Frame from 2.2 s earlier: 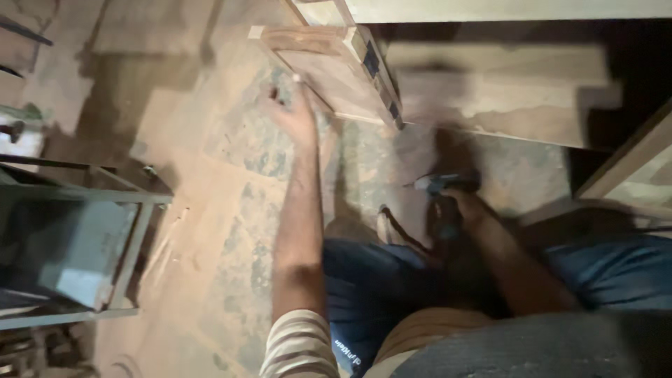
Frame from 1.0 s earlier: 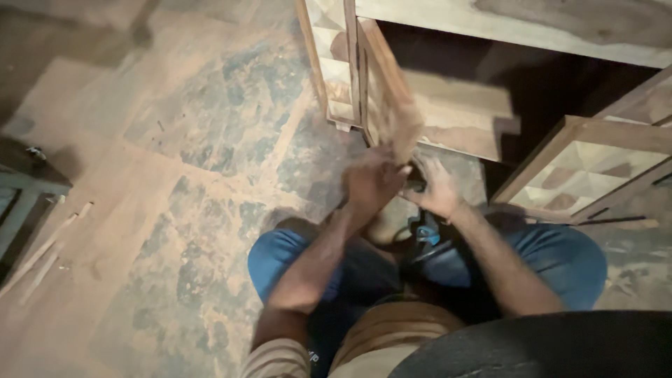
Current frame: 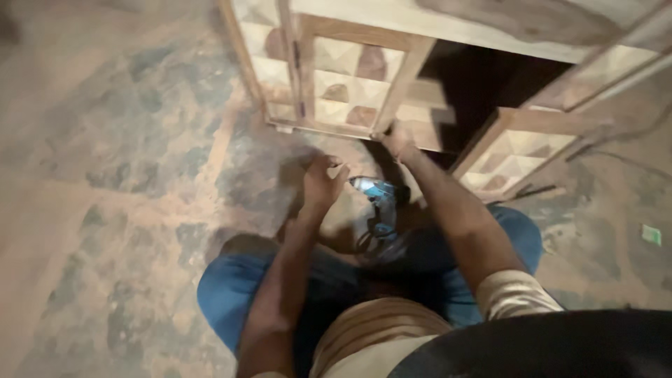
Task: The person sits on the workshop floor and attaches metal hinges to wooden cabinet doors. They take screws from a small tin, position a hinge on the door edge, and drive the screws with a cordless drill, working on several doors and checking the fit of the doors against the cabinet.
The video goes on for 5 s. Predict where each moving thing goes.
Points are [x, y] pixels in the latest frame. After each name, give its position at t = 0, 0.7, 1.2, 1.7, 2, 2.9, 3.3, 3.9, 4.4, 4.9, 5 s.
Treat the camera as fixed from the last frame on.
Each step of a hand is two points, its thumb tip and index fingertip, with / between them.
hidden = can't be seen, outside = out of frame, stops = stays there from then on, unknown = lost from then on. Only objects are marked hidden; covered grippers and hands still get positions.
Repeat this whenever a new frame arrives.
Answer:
wooden cabinet door with faceted panel: [355, 82] [362, 77] [367, 80] [376, 92] [372, 74] [366, 70] [366, 72] [364, 76] [365, 71] [370, 100] [370, 107]
left hand: [349, 164]/[338, 158] [343, 158]/[333, 155] [328, 126]/[301, 110] [341, 122]/[297, 113] [343, 123]/[301, 105] [341, 123]/[296, 109] [342, 124]/[299, 107] [339, 125]/[298, 110] [341, 126]/[296, 108] [341, 129]/[293, 113] [341, 129]/[294, 113]

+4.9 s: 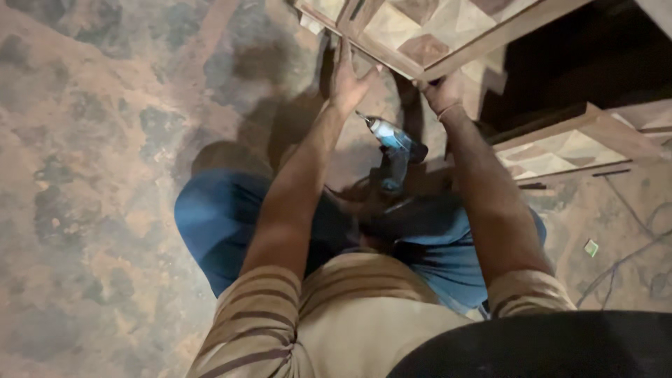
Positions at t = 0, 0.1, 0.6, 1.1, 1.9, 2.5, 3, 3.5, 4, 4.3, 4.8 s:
wooden cabinet door with faceted panel: [441, 29] [437, 38] [420, 60] [440, 23] outside outside [452, 15] [449, 21] outside stops
right hand: [403, 73]/[423, 49] [404, 74]/[422, 51] [407, 83]/[419, 66] [409, 77]/[423, 55] [407, 73]/[420, 52] [406, 71]/[418, 53] [406, 77]/[418, 59] [406, 76]/[420, 52] [407, 75]/[421, 51] [407, 76]/[426, 44] [408, 79]/[417, 57]

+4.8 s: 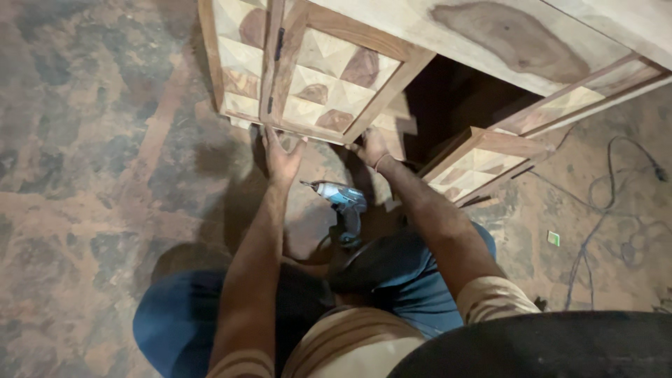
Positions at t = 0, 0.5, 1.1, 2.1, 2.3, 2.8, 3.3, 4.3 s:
wooden cabinet door with faceted panel: [341, 78] [337, 76] [352, 95] [343, 85] [342, 82] [341, 78] [353, 96] [338, 120]
left hand: [313, 128]/[261, 105] [313, 126]/[261, 102] [314, 133]/[258, 106] [316, 135]/[269, 107] [317, 133]/[266, 104] [318, 134]/[267, 107] [317, 133]/[261, 105] [302, 132]/[281, 123]
right hand: [339, 144]/[340, 125] [336, 138]/[340, 119] [339, 144]/[343, 128] [339, 141]/[341, 125] [339, 141]/[342, 128] [338, 137]/[341, 115] [330, 140]/[342, 111] [333, 143]/[344, 119]

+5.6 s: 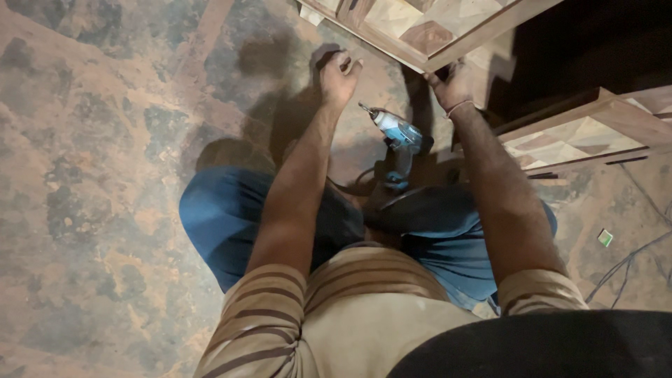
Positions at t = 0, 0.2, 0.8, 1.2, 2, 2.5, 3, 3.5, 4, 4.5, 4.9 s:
wooden cabinet door with faceted panel: [430, 26] [430, 27] outside outside [424, 25] outside outside [411, 24] [431, 42] [465, 2] [455, 32]
left hand: [370, 46]/[353, 34] [369, 48]/[353, 36] [371, 44]/[358, 42] [364, 46]/[353, 39] [375, 53]/[358, 39] [388, 53]/[373, 38] [390, 81]/[379, 61] [371, 69]/[359, 65] unknown
right hand: [419, 70]/[426, 54] [418, 70]/[428, 51] [415, 57]/[438, 24] [418, 56]/[435, 28] [456, 36]/[434, 29] [420, 61]/[432, 43] [422, 64]/[436, 43] [419, 61]/[433, 37] [413, 62]/[433, 34] [407, 59]/[418, 42] [394, 105]/[414, 90]

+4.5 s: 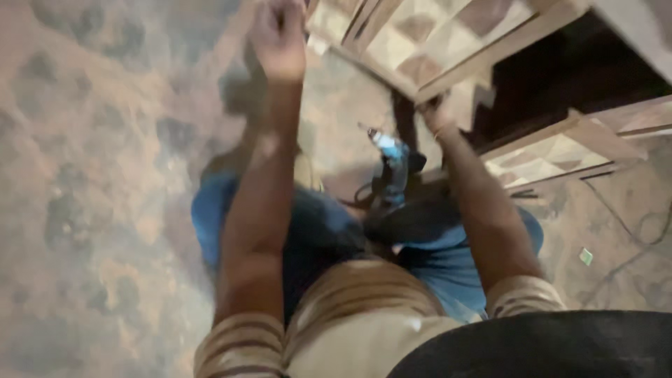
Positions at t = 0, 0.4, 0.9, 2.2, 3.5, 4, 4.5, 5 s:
wooden cabinet door with faceted panel: [452, 40] [448, 63] [401, 79] outside hidden hidden hidden outside
right hand: [402, 85]/[412, 71] [391, 125]/[408, 112] [357, 149]/[356, 138] [336, 65]/[351, 30] [534, 275]/[537, 281] [453, 297]/[459, 302] [463, 295]/[468, 294] [455, 300]/[463, 305]

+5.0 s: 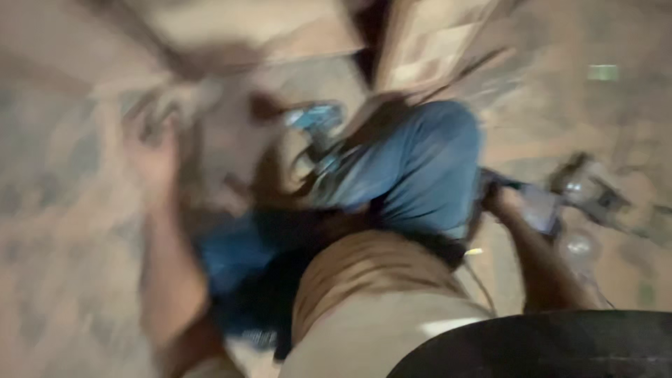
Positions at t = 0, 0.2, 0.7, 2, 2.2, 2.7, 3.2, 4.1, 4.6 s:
wooden cabinet door with faceted panel: [68, 42] [68, 42] [68, 42] [68, 42] [68, 42] [68, 42] [68, 42] [68, 42] [20, 34]
blue Makita power drill: [317, 126] [317, 126] [317, 126] [305, 123] [299, 114] [260, 128] [266, 135] [284, 51] [265, 56]
small metal screw: hidden hidden hidden [209, 118] [204, 118] [170, 119] [173, 127] hidden hidden
left hand: [169, 121]/[150, 105] [172, 121]/[153, 109] [262, 136]/[265, 133] [206, 115]/[209, 110] [197, 114]/[198, 105] [162, 118]/[157, 105] [161, 128]/[160, 117] [132, 102]/[151, 104] [119, 93]/[132, 83]
right hand: [475, 200]/[487, 199] [471, 194]/[476, 185] [447, 147]/[449, 138] [276, 115]/[272, 122] [281, 118]/[281, 116] [260, 152]/[254, 139] [263, 158]/[255, 146] [263, 59]/[257, 55] [256, 69]/[249, 62]

